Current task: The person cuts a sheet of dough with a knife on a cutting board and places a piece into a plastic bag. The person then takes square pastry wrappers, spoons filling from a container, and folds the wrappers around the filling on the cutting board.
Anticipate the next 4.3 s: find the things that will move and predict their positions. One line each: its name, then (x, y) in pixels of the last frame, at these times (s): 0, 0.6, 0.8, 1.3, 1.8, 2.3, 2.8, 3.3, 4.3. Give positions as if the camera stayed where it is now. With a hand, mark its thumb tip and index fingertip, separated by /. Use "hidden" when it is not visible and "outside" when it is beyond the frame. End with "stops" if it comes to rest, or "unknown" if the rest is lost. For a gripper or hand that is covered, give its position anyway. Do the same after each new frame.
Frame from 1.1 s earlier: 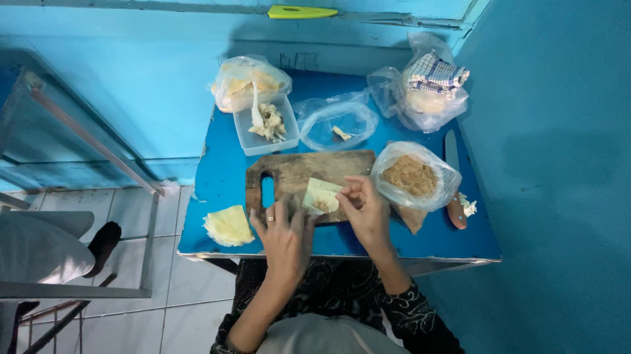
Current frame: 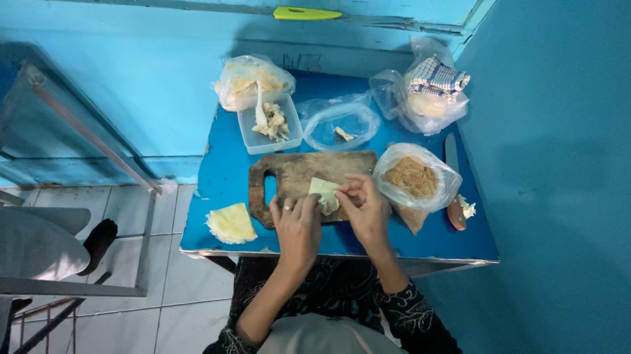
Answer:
left hand: (318, 206)/(315, 197) (319, 218)/(315, 210) (318, 212)/(314, 207) (315, 205)/(311, 198) (314, 200)/(309, 198) (311, 204)/(310, 196) (319, 209)/(314, 199) (316, 207)/(311, 201) (315, 205)/(311, 195)
right hand: (337, 193)/(346, 175) (335, 207)/(333, 186) (331, 215)/(330, 187) (323, 198)/(318, 173) (324, 195)/(322, 174) (328, 203)/(323, 182) (329, 202)/(328, 180) (337, 205)/(335, 182) (334, 205)/(334, 191)

